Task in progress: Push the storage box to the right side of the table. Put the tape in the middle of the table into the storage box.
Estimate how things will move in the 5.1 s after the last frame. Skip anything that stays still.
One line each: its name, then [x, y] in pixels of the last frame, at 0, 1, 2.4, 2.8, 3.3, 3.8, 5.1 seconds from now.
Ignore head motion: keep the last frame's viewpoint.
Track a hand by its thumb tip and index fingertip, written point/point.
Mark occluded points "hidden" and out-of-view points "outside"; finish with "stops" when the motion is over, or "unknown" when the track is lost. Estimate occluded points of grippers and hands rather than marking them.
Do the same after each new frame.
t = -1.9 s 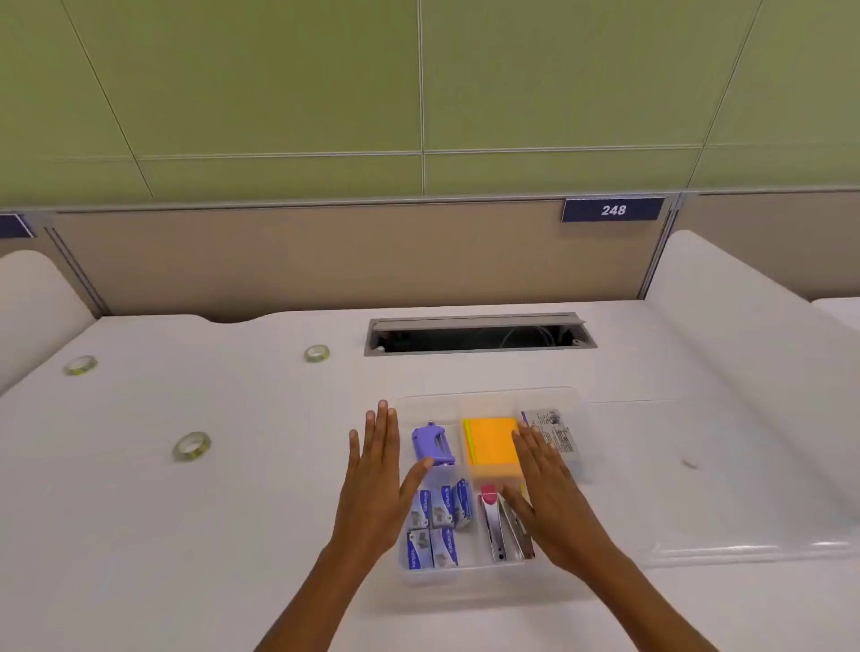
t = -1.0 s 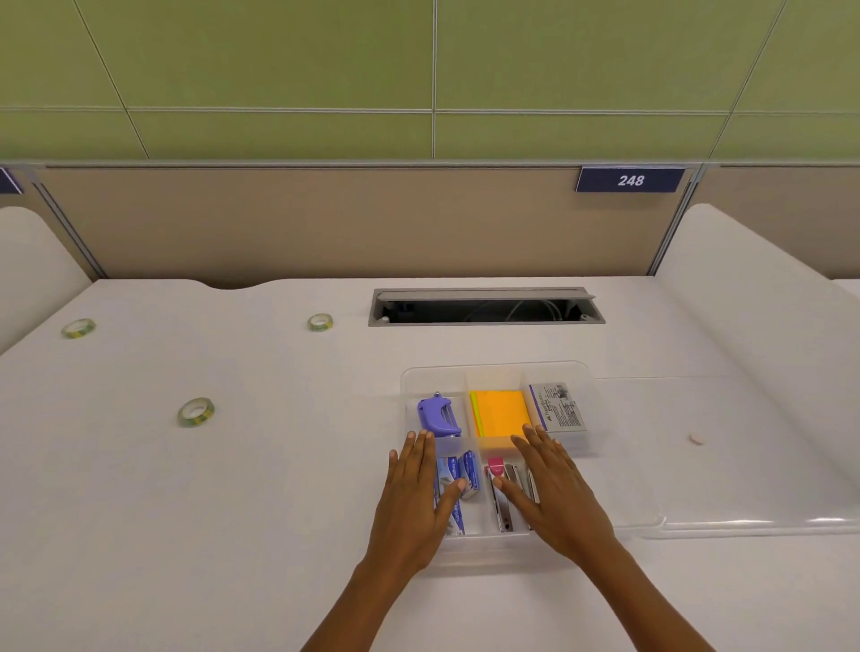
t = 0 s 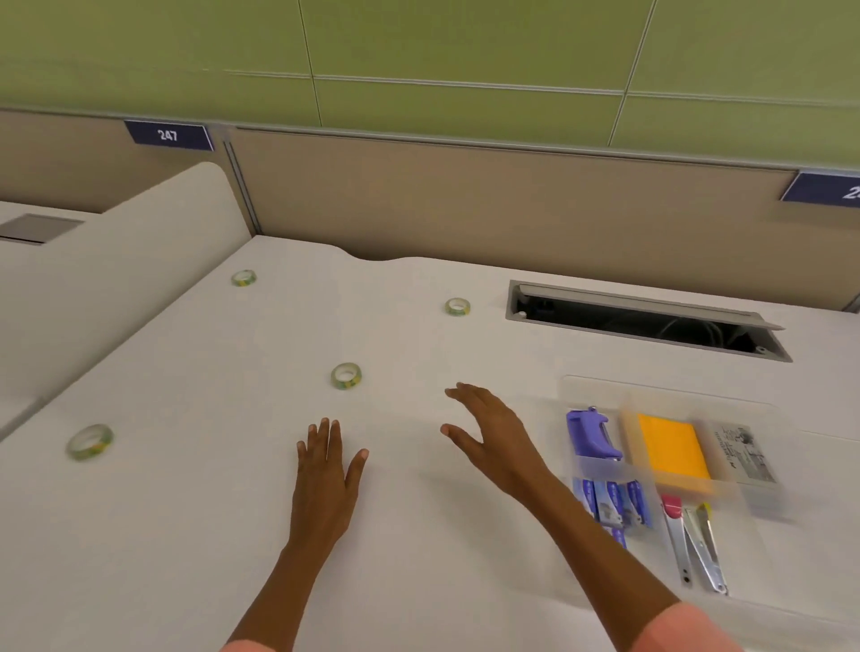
roll of clear tape: [347, 375] [346, 379] [687, 472] [783, 519] [766, 528] [765, 530] [761, 533]
left hand: [358, 451]/[329, 419] [346, 455]/[317, 423] [613, 493]/[584, 438] [642, 515]/[595, 451] [637, 516]/[597, 453] [639, 516]/[596, 453] [502, 437]/[479, 397]
right hand: [441, 425]/[443, 388] [350, 403]/[356, 380] [680, 482]/[703, 455] [763, 534]/[785, 509] [758, 546]/[761, 517] [761, 545]/[762, 513] [615, 413]/[606, 393]

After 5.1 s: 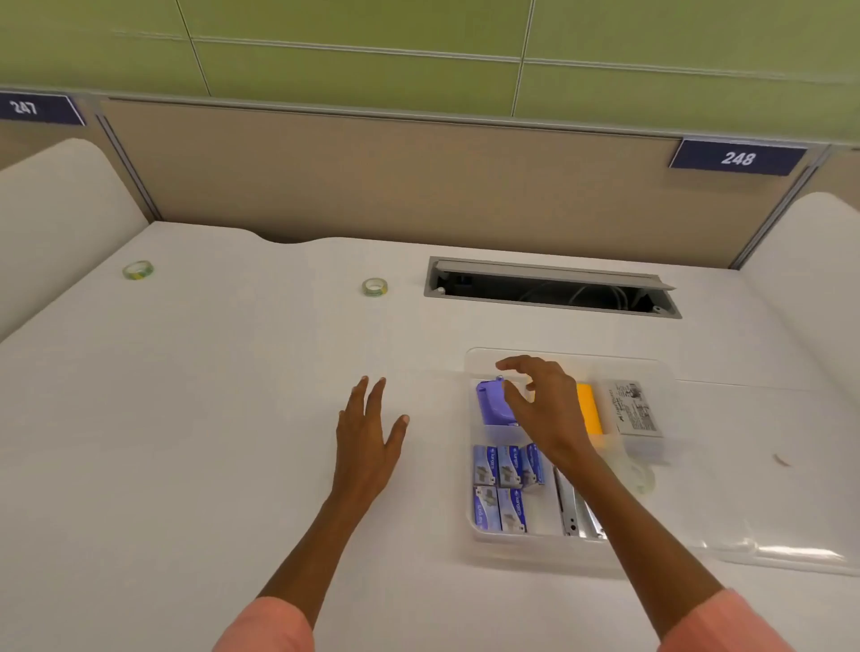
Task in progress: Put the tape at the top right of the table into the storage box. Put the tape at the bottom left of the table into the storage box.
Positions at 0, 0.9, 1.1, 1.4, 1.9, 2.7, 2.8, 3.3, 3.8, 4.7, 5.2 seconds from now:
roll of clear tape: [375, 286] [375, 286] [373, 286] [374, 292] [386, 330] [488, 358] [541, 377] [660, 480] [652, 517] [655, 521] [657, 524]
left hand: [404, 415]/[382, 378] [353, 381]/[328, 359] [353, 380]/[326, 358] [353, 379]/[326, 356] [354, 382]/[327, 359] [436, 401]/[422, 371] [475, 410]/[461, 377] [515, 435]/[494, 398] [511, 436]/[488, 398] [494, 433]/[471, 397] [264, 526]/[237, 491]
right hand: [508, 382]/[500, 363] [383, 306]/[386, 287] [375, 307]/[378, 288] [373, 309]/[382, 294] [385, 340]/[393, 332] [482, 380]/[500, 341] [526, 397]/[541, 361] [649, 503]/[663, 463] [645, 540]/[658, 507] [625, 481]/[627, 459] [367, 483]/[358, 459]

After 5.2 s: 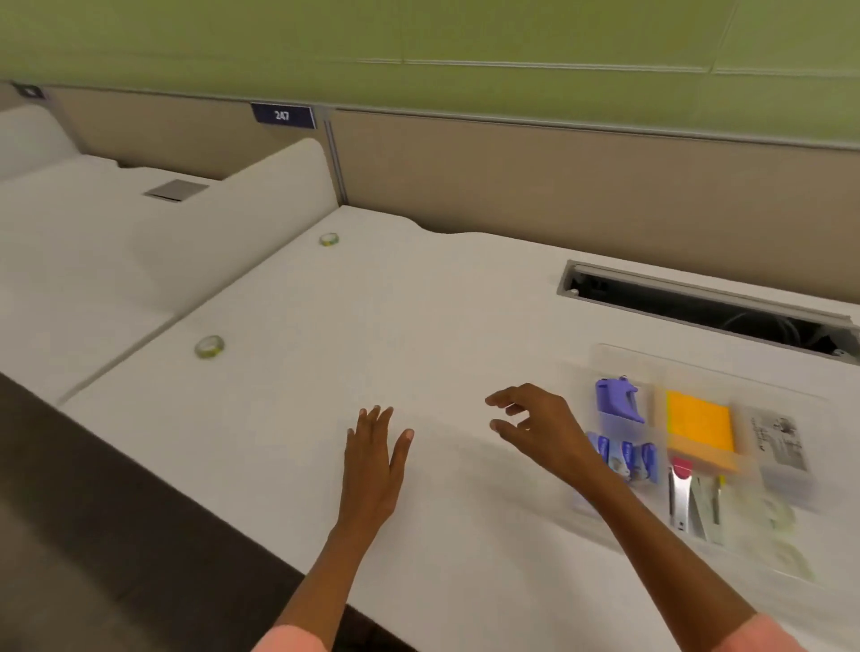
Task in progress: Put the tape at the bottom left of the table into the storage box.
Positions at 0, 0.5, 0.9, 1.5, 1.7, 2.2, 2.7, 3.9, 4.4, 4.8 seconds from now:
roll of clear tape: [210, 347] [210, 347] [210, 347] [210, 346] [213, 347] [285, 373] [404, 360] [826, 525] [812, 519] [808, 515]
left hand: [405, 433]/[388, 404] [269, 411]/[251, 393] [238, 396]/[216, 384] [248, 394]/[217, 380] [248, 395]/[215, 380] [251, 398]/[219, 385] [298, 400]/[285, 381] [642, 447]/[623, 406] stops
right hand: [492, 421]/[487, 402] [321, 402]/[326, 385] [267, 384]/[268, 368] [218, 358]/[214, 336] [221, 359]/[216, 339] [279, 375]/[287, 367] [403, 373]/[409, 349] [802, 540]/[825, 506] [805, 534]/[818, 496] [799, 525]/[799, 492]

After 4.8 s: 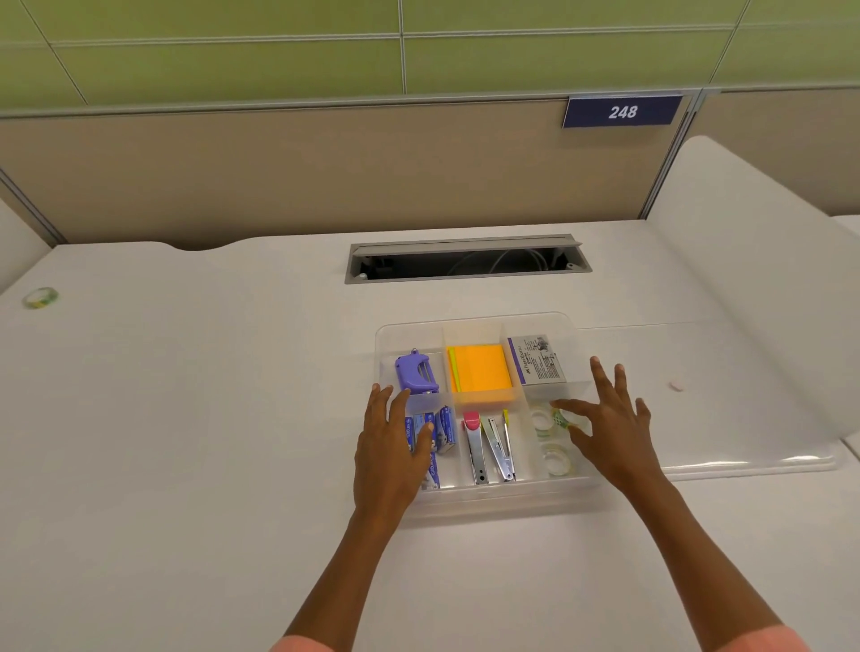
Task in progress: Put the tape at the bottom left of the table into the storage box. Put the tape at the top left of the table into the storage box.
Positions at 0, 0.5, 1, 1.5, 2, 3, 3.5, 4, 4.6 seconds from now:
roll of clear tape: [40, 297] [40, 297] [40, 297] [40, 297] [40, 297] [46, 321] [119, 377] [231, 369] [553, 404]
left hand: [428, 422]/[403, 387] [424, 419]/[400, 381] [228, 425]/[207, 394] [60, 413]/[38, 393] [35, 389]/[1, 378] [40, 390]/[4, 377] [35, 396]/[18, 389] [166, 391]/[150, 367] [455, 397]/[444, 360]
right hand: [560, 425]/[555, 398] [544, 411]/[538, 381] [291, 390]/[278, 353] [131, 365]/[108, 326] [78, 331]/[69, 304] [43, 337]/[35, 314] [106, 388]/[116, 372] [214, 391]/[219, 348] [529, 423]/[552, 386]

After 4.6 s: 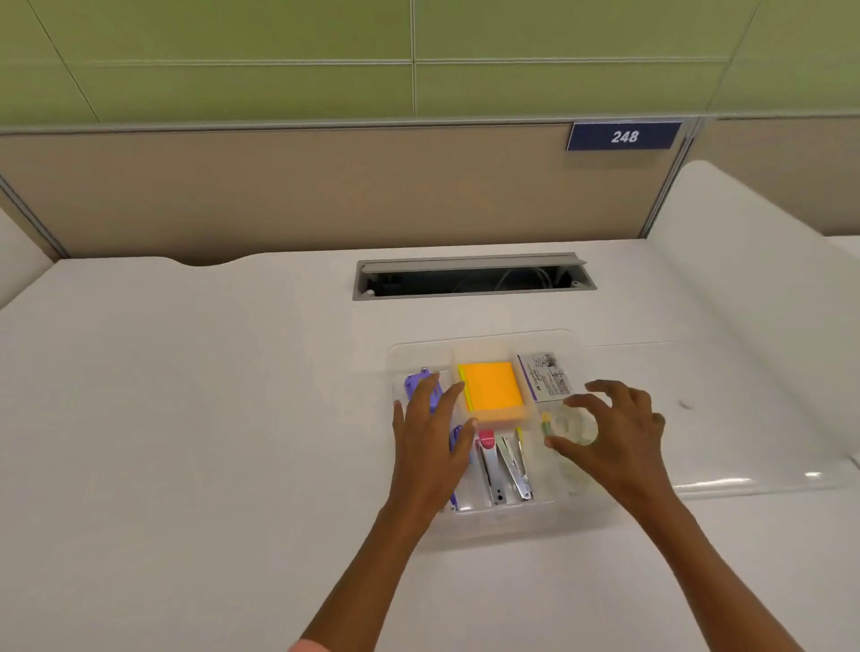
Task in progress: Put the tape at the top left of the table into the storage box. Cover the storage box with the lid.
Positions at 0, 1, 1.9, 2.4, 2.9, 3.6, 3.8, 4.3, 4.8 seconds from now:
roll of clear tape: [570, 423] [598, 467] [599, 473] stops
clear plastic lid: [696, 411] [696, 411] [696, 411] [696, 411] [700, 413] [695, 325] [658, 207] [492, 366] [502, 407]
left hand: [473, 417]/[461, 380] [566, 452]/[561, 435] [570, 452]/[556, 439] [568, 449]/[560, 424] [507, 428]/[499, 392] [399, 413]/[385, 386] [392, 404]/[383, 386] [375, 391]/[377, 388] [389, 424]/[390, 417]
right hand: [546, 443]/[568, 405] [581, 484]/[599, 447] [594, 456]/[577, 448] [647, 453]/[650, 436] [635, 505]/[646, 492] [792, 362]/[807, 364] [833, 314]/outside [625, 417]/[642, 410] [641, 457]/[650, 454]

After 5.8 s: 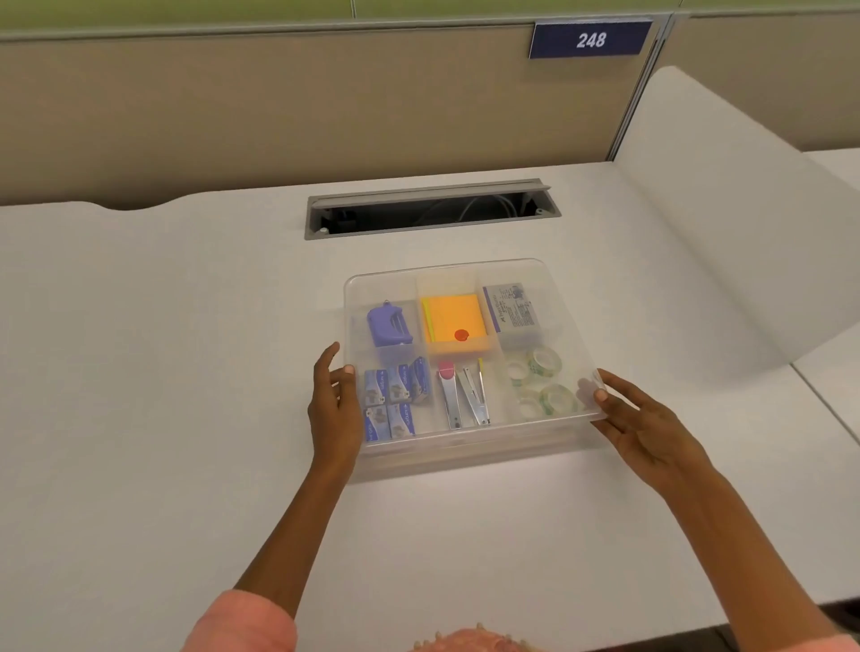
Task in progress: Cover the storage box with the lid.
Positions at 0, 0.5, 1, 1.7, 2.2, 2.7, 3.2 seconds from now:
left hand: [346, 369]/[339, 346] [342, 361]/[337, 334] [385, 295]/[362, 264] [390, 297]/[364, 267] [421, 292]/[419, 259] [416, 295]/[399, 259] [374, 360]/[342, 329]
right hand: [599, 395]/[592, 375] [574, 364]/[588, 329] [500, 294]/[515, 250] [504, 285]/[519, 254] [465, 283]/[460, 257] [473, 279]/[475, 247] [563, 324]/[572, 296]

